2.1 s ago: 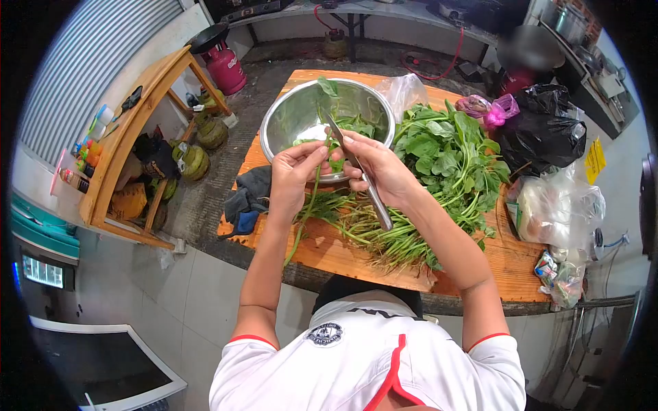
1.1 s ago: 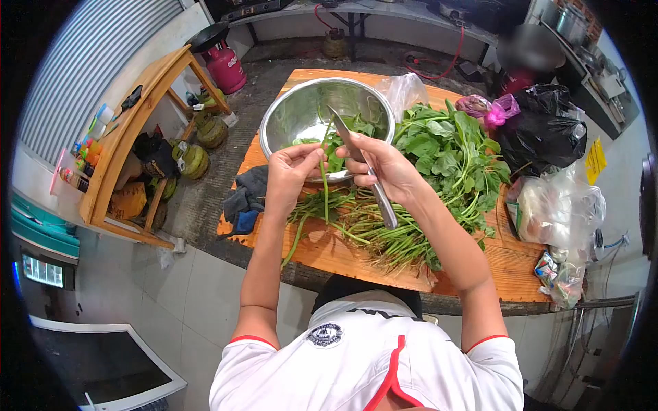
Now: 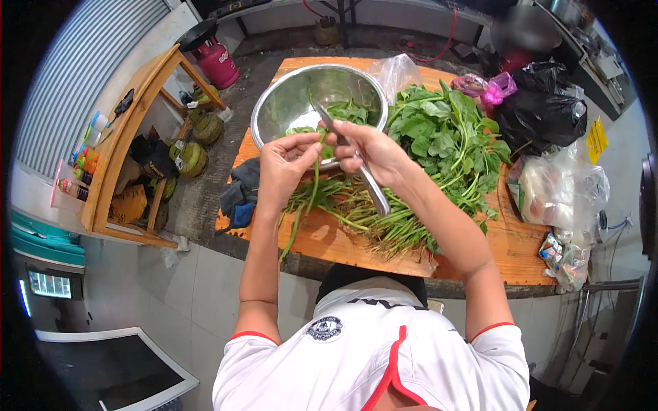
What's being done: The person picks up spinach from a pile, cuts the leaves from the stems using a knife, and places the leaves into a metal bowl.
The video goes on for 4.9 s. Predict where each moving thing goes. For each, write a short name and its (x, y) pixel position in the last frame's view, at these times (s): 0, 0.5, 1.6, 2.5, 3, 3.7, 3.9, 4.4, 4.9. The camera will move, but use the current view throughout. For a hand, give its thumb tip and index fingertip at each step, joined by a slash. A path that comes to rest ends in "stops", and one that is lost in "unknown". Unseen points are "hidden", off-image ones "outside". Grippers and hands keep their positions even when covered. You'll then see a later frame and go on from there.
steel kitchen knife: (351, 154) (480, 115) (573, 138) (490, 136) (501, 131) (412, 154) (404, 153) (446, 158) (432, 165)
spinach stalk: (318, 167) (313, 202) hidden hidden hidden hidden hidden hidden hidden
spinach stalk: hidden hidden (459, 157) (452, 130) (449, 138) (390, 133) (372, 132) (223, 172) (296, 165)
left hand: (317, 145)/(321, 137) (332, 198)/(344, 185) (456, 161)/(449, 157) (449, 141)/(446, 132) (410, 164)/(403, 158) (381, 125)/(382, 118) (368, 137)/(370, 126) (198, 151)/(218, 126) (297, 170)/(295, 162)
right hand: (339, 121)/(328, 127) (493, 88)/(462, 82) (590, 126)/(584, 108) (462, 129)/(456, 128) (480, 116)/(473, 121) (392, 156)/(395, 146) (378, 166)/(381, 147) (461, 116)/(434, 121) (440, 122)/(411, 132)

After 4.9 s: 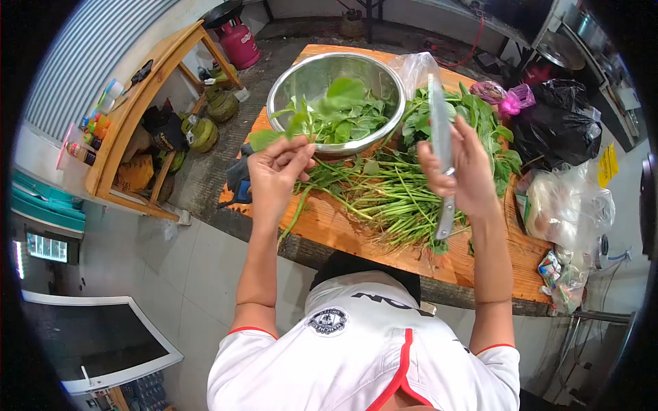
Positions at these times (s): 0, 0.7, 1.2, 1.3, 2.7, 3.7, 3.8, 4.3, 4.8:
steel kitchen knife: (444, 159) (373, 149) (390, 137) (391, 137) (361, 148) (356, 145) (358, 145) (368, 145) (366, 138)
spinach stalk: (308, 144) (335, 146) (349, 145) (349, 146) (341, 138) (330, 132) (330, 130) (335, 129) (333, 134)
left hand: (309, 149)/(307, 141) (333, 147)/(333, 141) (348, 153)/(348, 148) (347, 156)/(348, 148) (331, 140)/(334, 131) (327, 129)/(326, 124) (328, 128)/(328, 122) (332, 132)/(332, 128) (333, 138)/(332, 130)
right hand: (457, 118)/(426, 124) (347, 167)/(355, 140) (359, 136)/(364, 128) (359, 134)/(364, 128) (353, 136)/(344, 122) (343, 125)/(334, 118) (343, 124)/(333, 118) (355, 110)/(347, 113) (360, 108)/(351, 111)

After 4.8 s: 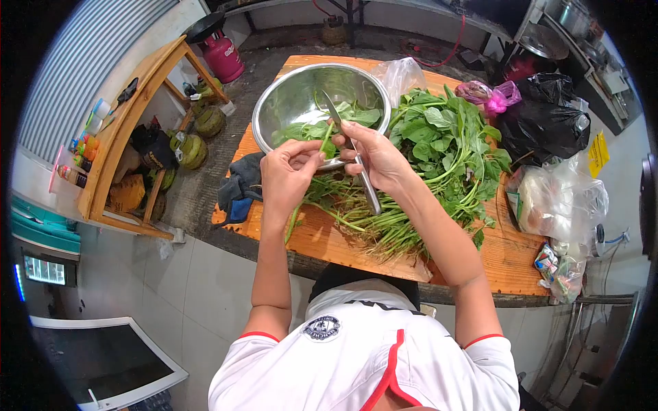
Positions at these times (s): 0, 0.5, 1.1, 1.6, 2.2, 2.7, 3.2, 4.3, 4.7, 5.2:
steel kitchen knife: (353, 152) (352, 152) (351, 153) (343, 170) (354, 164) (525, 133) (568, 174) (465, 133) (461, 127) (453, 133)
spinach stalk: (320, 150) (315, 153) (322, 161) (305, 176) (305, 196) (302, 191) hidden hidden hidden hidden
thin spinach stalk: hidden hidden hidden hidden hidden hidden (435, 221) (401, 150) (408, 155) (407, 157)
left hand: (320, 154)/(318, 146) (315, 155)/(314, 145) (320, 167)/(319, 155) (312, 155)/(310, 141) (319, 170)/(320, 155) (327, 195)/(338, 186) (422, 236)/(427, 232) (404, 125)/(406, 115) (409, 136)/(411, 128) (406, 138)/(404, 132)
right hand: (345, 122)/(336, 126) (349, 123)/(332, 119) (342, 119)/(334, 121) (327, 145)/(314, 137) (345, 130)/(332, 140) (548, 114)/(507, 84) (599, 142)/(582, 103) (444, 129)/(443, 108) (436, 119)/(438, 124) (425, 130)/(428, 129)

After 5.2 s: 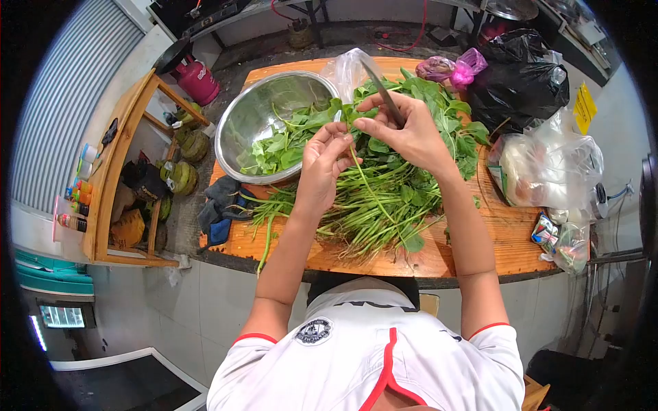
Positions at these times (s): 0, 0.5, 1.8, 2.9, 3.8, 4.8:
steel kitchen knife: (397, 118) (398, 113) (417, 105) (405, 118) (406, 114) (299, 168)
thin spinach stalk: (353, 154) (360, 157) (359, 159) (359, 153) (355, 159) (270, 179)
left hand: (349, 135)/(347, 129) (358, 140)/(360, 134) (361, 147)/(360, 134) (364, 148)/(355, 145) (352, 142)/(353, 141) (271, 158)/(276, 158)
right hand: (362, 123)/(369, 120) (370, 114)/(375, 115) (387, 96)/(392, 98) (371, 122)/(381, 122) (375, 109)/(383, 105) (283, 161)/(277, 155)

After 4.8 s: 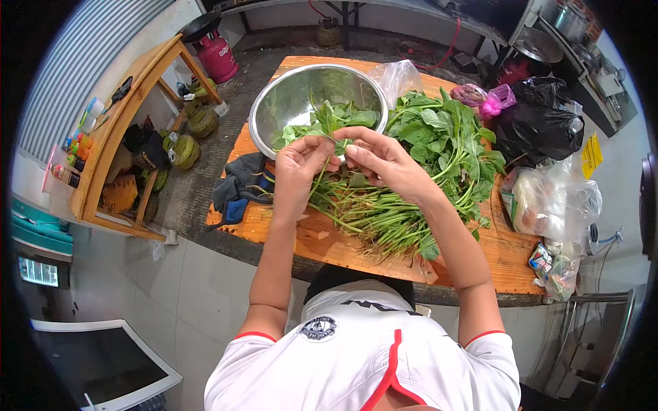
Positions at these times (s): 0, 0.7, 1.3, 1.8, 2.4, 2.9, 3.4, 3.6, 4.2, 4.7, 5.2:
steel kitchen knife: (360, 159) (346, 154) (356, 173) (374, 153) (384, 124) (432, 110) (534, 167) (529, 209) (524, 205) (525, 189) (484, 169)
thin spinach stalk: (325, 164) (309, 176) (317, 166) (321, 174) (319, 188) (315, 192) hidden hidden hidden hidden hidden
thick curved spinach stalk: hidden hidden hidden hidden hidden hidden (451, 161) (457, 160) (455, 131) (474, 95) (381, 88)
left hand: (329, 143)/(331, 145) (312, 153)/(313, 150) (320, 156)/(318, 153) (322, 161)/(323, 158) (328, 179)/(327, 174) (332, 190)/(336, 183) (449, 174)/(443, 169) (455, 172)/(447, 166) (454, 136)/(447, 130) (479, 87)/(477, 88) (372, 95)/(389, 71)
right hand: (349, 148)/(336, 141) (333, 129)/(321, 128) (337, 139)/(325, 143) (339, 169)/(337, 152) (348, 124)/(352, 126) (409, 111)/(405, 99) (531, 144)/(523, 141) (526, 188)/(524, 185) (524, 207)/(516, 194) (513, 182)/(509, 175) (481, 166)/(463, 154)

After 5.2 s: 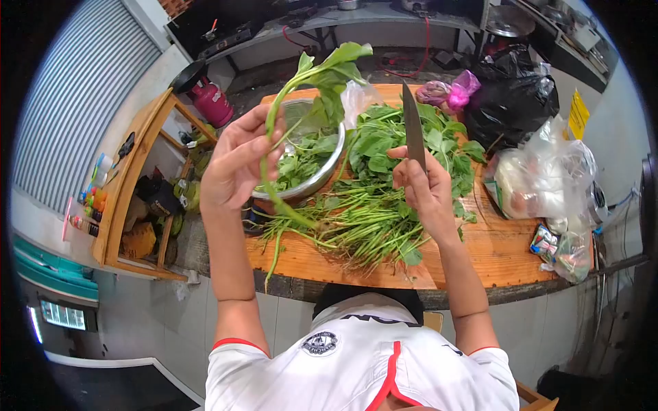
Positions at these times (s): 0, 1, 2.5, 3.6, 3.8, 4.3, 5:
steel kitchen knife: (416, 164) (329, 160) (301, 162) (302, 193) (300, 189) (291, 169) (287, 159)
thick curved spinach stalk: (270, 128) (287, 185) (259, 180) (264, 171) (268, 166) (272, 155) (272, 150)
left hand: (259, 138)/(279, 110) (292, 193)/(285, 178) (246, 179)/(261, 170) (268, 181)/(258, 175) (273, 173)/(265, 168) (271, 161)/(266, 156) (270, 156)/(267, 149)
right hand: (409, 162)/(394, 156) (301, 170)/(303, 166) (306, 162)/(291, 143) (286, 176)/(269, 151) (289, 165)/(273, 141) (287, 155)/(274, 137) (284, 145)/(275, 141)

